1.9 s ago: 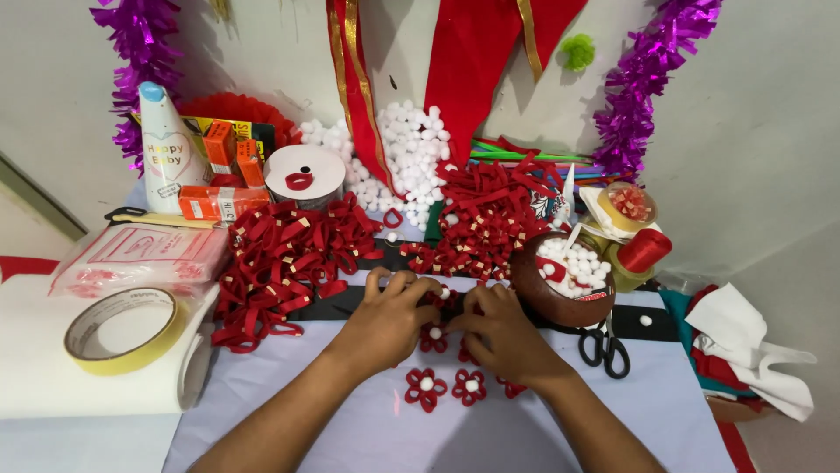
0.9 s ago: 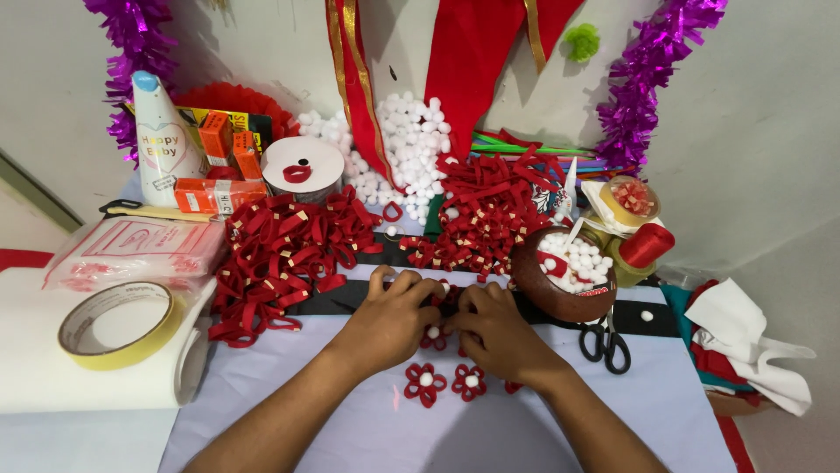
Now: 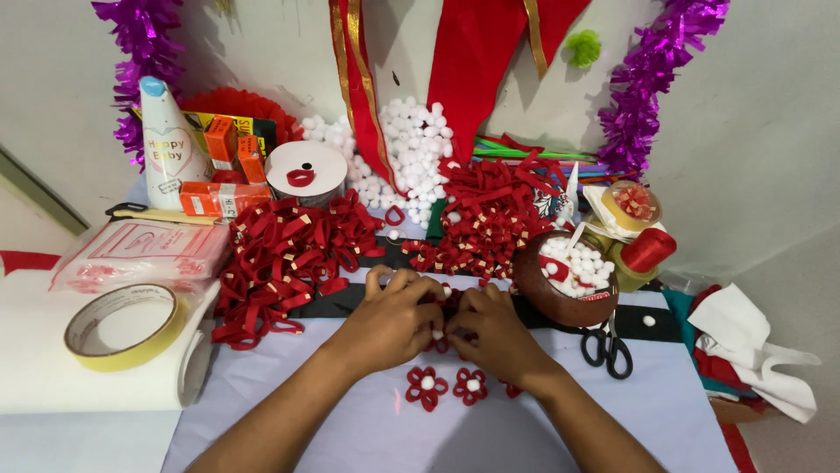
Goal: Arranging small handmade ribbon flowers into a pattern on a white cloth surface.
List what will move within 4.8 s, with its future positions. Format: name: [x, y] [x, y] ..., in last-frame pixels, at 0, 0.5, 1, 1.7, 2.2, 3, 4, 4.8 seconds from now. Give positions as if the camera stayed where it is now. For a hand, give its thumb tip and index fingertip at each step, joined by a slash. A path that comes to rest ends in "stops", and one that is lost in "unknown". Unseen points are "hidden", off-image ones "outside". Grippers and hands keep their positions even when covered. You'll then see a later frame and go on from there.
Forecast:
left hand: [425, 327]/[431, 327] [427, 317]/[431, 325] [424, 324]/[435, 330] [400, 264]/[417, 253] [438, 325]/[442, 324] [466, 361]/[458, 360] stops
right hand: [449, 339]/[453, 335] [459, 319]/[460, 322] [480, 292]/[476, 305] [552, 263]/[531, 280] [481, 304]/[505, 334] [484, 344]/[511, 369] [482, 317]/[485, 337] [485, 313]/[510, 337]

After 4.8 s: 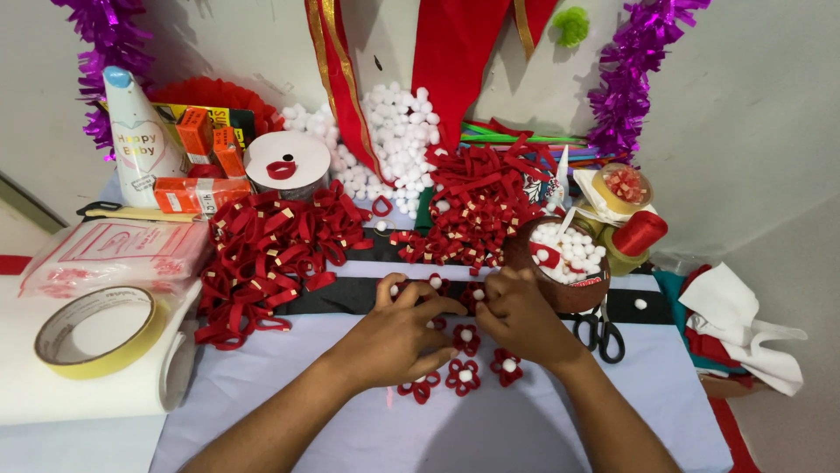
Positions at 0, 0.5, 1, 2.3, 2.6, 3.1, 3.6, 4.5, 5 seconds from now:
small red ribbon loop: hidden hidden hidden hidden hidden hidden hidden [517, 237] [535, 396]
left hand: [458, 354]/[444, 356] [456, 350]/[443, 352] [457, 349]/[447, 349] [387, 248]/[397, 243] [394, 254]/[403, 248] [397, 256]/[405, 249] [399, 261]/[408, 254] [405, 267]/[414, 260] [407, 264]/[416, 260]
right hand: [476, 305]/[501, 328] [475, 338]/[509, 354] [484, 303]/[512, 319] [599, 245]/[589, 235] [499, 232]/[497, 211] [506, 202]/[505, 183] [520, 205]/[516, 185] [528, 236]/[516, 234] [551, 399]/[535, 388]

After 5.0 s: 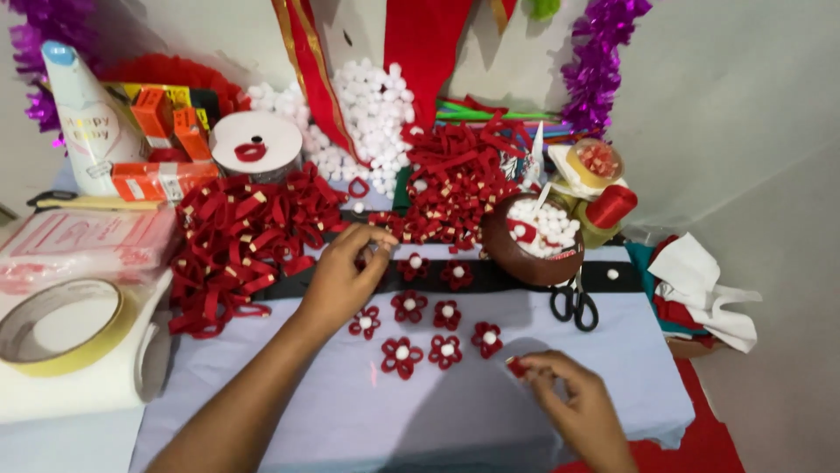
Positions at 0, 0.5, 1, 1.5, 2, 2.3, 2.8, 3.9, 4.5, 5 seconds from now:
small red ribbon loop: [517, 368] [449, 399] stops
small red ribbon loop: hidden hidden hidden hidden hidden hidden hidden [483, 389] [459, 392] [456, 387]
right hand: [532, 370]/[516, 361] [450, 407]/[454, 405] [442, 418]/[463, 394] [441, 410]/[454, 394] [512, 300]/[516, 286] [475, 245]/[467, 247] [451, 236]/[453, 233] [484, 394]/[485, 397] [463, 400]/[460, 397] [464, 398]/[457, 392]

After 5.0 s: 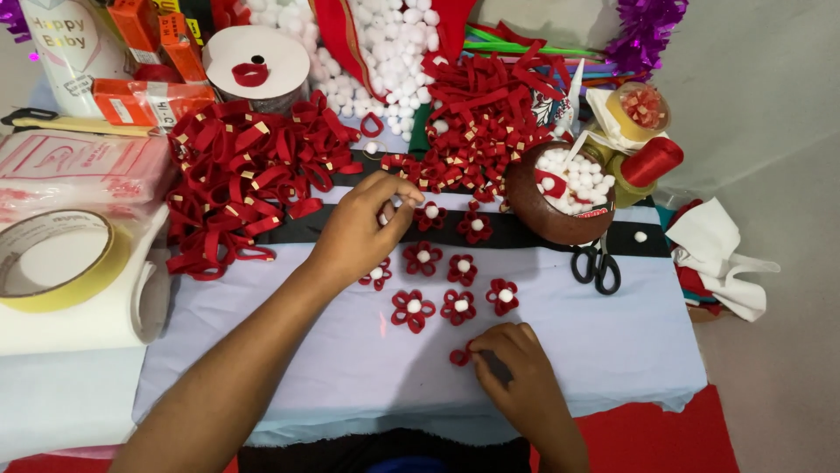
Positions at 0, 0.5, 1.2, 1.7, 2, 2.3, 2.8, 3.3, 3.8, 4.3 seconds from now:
small red ribbon loop: hidden hidden hidden hidden hidden hidden hidden hidden [464, 152] [517, 190]
right hand: [476, 357]/[469, 351] [486, 362]/[475, 344] [528, 327]/[516, 319] [472, 188]/[467, 184] [454, 190]/[449, 170] [457, 178]/[457, 166] [485, 162]/[483, 147] [441, 181]/[441, 176] [467, 163]/[466, 154] [531, 193]/[522, 184]

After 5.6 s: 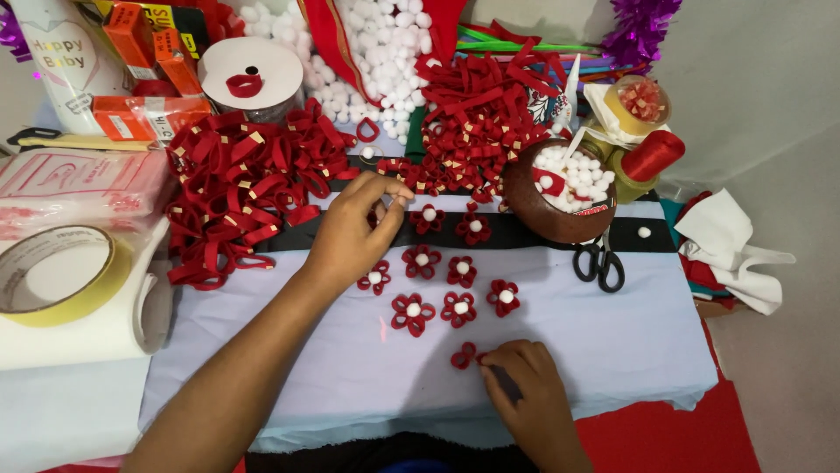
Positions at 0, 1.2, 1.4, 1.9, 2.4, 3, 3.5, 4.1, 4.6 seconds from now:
right hand: [487, 370]/[481, 363] [468, 353]/[471, 356] [468, 354]/[470, 360] [458, 370]/[457, 349] [486, 377]/[484, 361] [481, 368]/[477, 362] [492, 368]/[492, 342] [456, 194]/[449, 182] [462, 175]/[459, 171]

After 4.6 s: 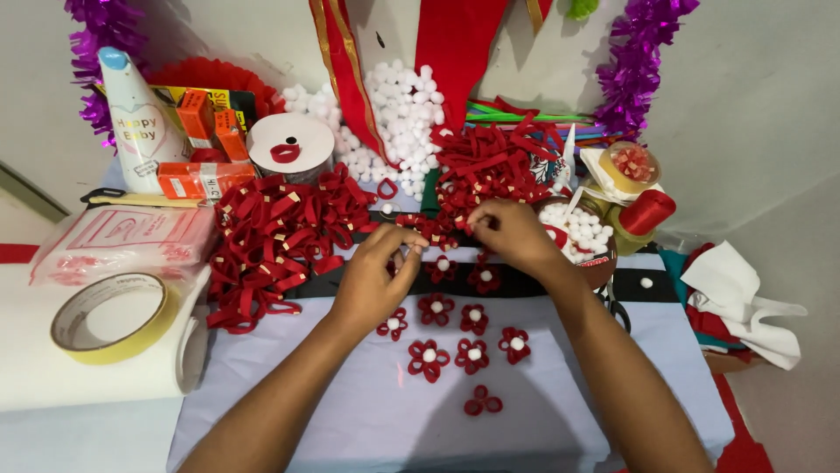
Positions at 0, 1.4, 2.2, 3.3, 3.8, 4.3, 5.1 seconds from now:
small red ribbon loop: [469, 225] [449, 263] [436, 264] [487, 227] hidden hidden hidden
left hand: [416, 252]/[425, 244] [442, 279]/[441, 262] [433, 267]/[428, 265] [424, 256]/[425, 248] [425, 257]/[427, 251] [432, 267]/[432, 259] [429, 267]/[434, 260]
right hand: [474, 229]/[470, 226] [457, 260]/[448, 253] [445, 271]/[440, 259] [488, 226]/[486, 221] [485, 236]/[488, 230] [468, 237]/[460, 231] [475, 235]/[467, 231]

